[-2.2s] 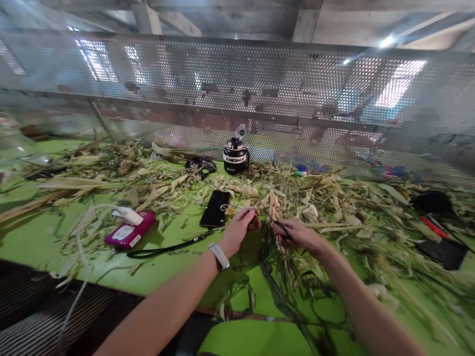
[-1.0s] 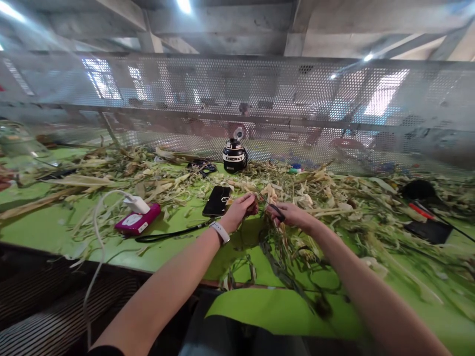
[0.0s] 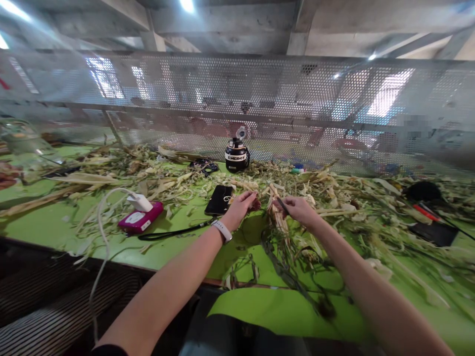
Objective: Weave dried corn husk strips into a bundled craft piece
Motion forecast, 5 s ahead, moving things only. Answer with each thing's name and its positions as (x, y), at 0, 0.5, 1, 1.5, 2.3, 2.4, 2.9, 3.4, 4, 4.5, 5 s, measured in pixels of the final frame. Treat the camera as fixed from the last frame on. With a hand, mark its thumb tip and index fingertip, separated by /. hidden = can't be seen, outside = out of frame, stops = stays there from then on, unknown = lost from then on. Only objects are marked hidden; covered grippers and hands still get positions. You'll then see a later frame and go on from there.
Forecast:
left hand: (260, 194)/(257, 199) (257, 192)/(256, 194) (251, 190)/(252, 192) (254, 192)/(253, 193) (257, 192)/(255, 194) (257, 191)/(256, 194) (258, 193)/(253, 190) (255, 191)/(252, 192) (254, 192)/(252, 194) (250, 194)/(248, 196) (251, 194)/(248, 197)
right hand: (271, 204)/(284, 213) (273, 203)/(288, 209) (276, 210)/(279, 202) (274, 210)/(279, 203) (275, 210)/(279, 205) (277, 210)/(279, 207) (276, 207)/(282, 207) (279, 205)/(283, 205) (280, 209)/(284, 211) (283, 212)/(284, 212) (283, 215)/(285, 215)

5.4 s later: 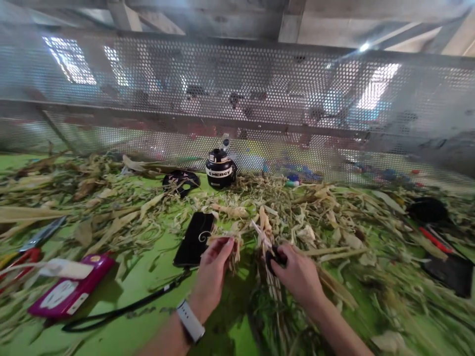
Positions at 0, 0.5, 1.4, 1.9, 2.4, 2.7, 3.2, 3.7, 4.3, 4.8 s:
black-handled scissors: (268, 246) (270, 244) (268, 256) (269, 259) (274, 257) (279, 251) (268, 271) (269, 265) stops
small twisted corn husk strip: (234, 245) (231, 244) (239, 244) (246, 251) (252, 258) (240, 246) (227, 236) (234, 240) stops
left hand: (234, 243)/(231, 241) (233, 242)/(231, 239) (245, 254)/(244, 248) (254, 262)/(252, 257) (250, 261)/(248, 255) (239, 249)/(235, 240) (227, 239)/(223, 230) (233, 244)/(230, 236) stops
right hand: (272, 259)/(274, 258) (273, 256)/(275, 254) (259, 267)/(270, 255) (258, 264)/(272, 256) (264, 257)/(277, 248) (268, 252)/(280, 247) (257, 268)/(263, 279) (258, 263)/(265, 275) (257, 264)/(267, 275) (266, 258)/(268, 272)

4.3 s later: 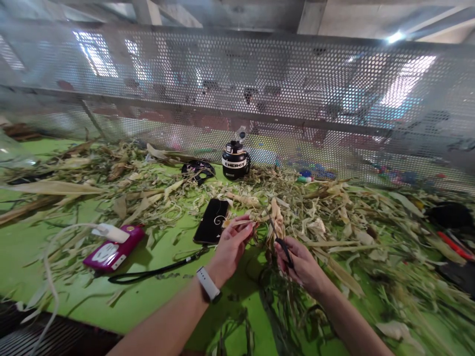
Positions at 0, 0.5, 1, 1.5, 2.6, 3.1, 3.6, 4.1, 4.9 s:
black-handled scissors: (282, 245) (285, 245) (287, 253) (285, 248) (352, 229) (323, 234) (319, 241) (317, 242) (315, 244)
small twisted corn husk strip: (251, 222) (251, 223) (251, 230) (252, 232) (255, 227) (257, 228) (257, 229) (260, 229) (264, 232)
left hand: (252, 226)/(248, 218) (251, 223)/(248, 222) (253, 228)/(247, 237) (257, 231)/(252, 235) (254, 229)/(254, 221) (257, 233)/(256, 223) (257, 232)/(255, 223) (258, 232)/(256, 224) (264, 239)/(268, 240)
right hand: (273, 244)/(280, 256) (281, 240)/(281, 254) (291, 254)/(285, 269) (286, 251)/(285, 263) (337, 218)/(345, 231) (319, 236)/(324, 239) (316, 243)/(322, 249) (297, 234)/(297, 237) (270, 236)/(267, 235)

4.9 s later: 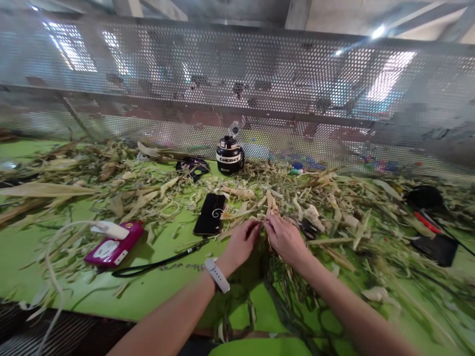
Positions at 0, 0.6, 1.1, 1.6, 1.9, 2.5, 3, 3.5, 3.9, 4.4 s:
long bundle of dried corn husks: (272, 213) (272, 213) (272, 213) (272, 213) (272, 213) (272, 213) (272, 213) (275, 233) stops
small twisted corn husk strip: (260, 221) (266, 222) (224, 197) hidden hidden hidden hidden hidden hidden hidden
left hand: (261, 226)/(264, 227) (261, 230)/(271, 229) (224, 198)/(220, 191) (206, 207)/(204, 201) (205, 206)/(201, 200) (204, 207)/(198, 199) (234, 225)/(235, 216) (267, 234)/(268, 218) (264, 218)/(261, 211) (265, 204)/(263, 196)
right hand: (267, 224)/(263, 223) (271, 220)/(271, 224) (275, 209)/(272, 205) (232, 214)/(228, 212) (217, 222)/(215, 216) (220, 214)/(221, 213) (270, 214)/(264, 209) (282, 235)/(283, 236) (282, 240)/(281, 242) (280, 239)/(280, 241)

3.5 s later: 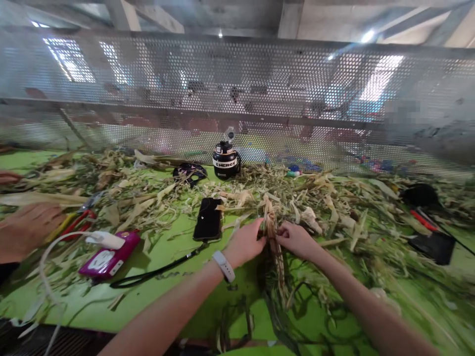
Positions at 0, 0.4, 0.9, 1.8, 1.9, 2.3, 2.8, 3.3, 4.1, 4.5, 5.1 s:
thin corn husk strip: hidden hidden (262, 213) (272, 222) (271, 220) (256, 206) (246, 207) (243, 206) (253, 202) hidden hidden
left hand: (265, 238)/(265, 222) (260, 222)/(258, 215) (261, 208)/(259, 200) (274, 223)/(275, 214) (273, 221)/(274, 215) (256, 208)/(254, 208) (245, 214)/(246, 203) (241, 210)/(240, 202) (261, 201)/(257, 197) (267, 223)/(268, 212) (273, 226)/(275, 213)
right hand: (279, 239)/(281, 240) (279, 244)/(279, 246) (277, 243)/(277, 246) (277, 228)/(276, 232) (276, 229)/(275, 234) (292, 219)/(292, 227) (302, 227)/(303, 231) (301, 225)/(303, 230) (294, 227)/(296, 234) (277, 239)/(279, 242) (283, 222)/(282, 224)

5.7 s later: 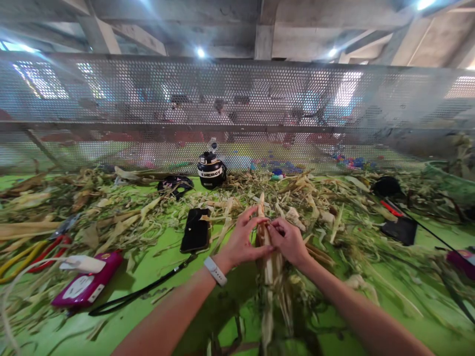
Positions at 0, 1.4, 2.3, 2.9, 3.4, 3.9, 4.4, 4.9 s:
long bundle of dried corn husks: (266, 247) hidden (256, 236) (261, 256) (248, 161) (252, 192) stops
broad pale corn husk leaf: hidden (307, 220) (279, 231) (282, 225) (324, 207) (288, 213) (270, 226) (259, 242)
right hand: (268, 227)/(268, 232) (298, 200)/(302, 206) (278, 232)/(276, 235) (293, 219)/(287, 219) (321, 194)/(322, 200) (288, 209)/(291, 214) (260, 231)/(269, 233) (259, 237)/(262, 243)

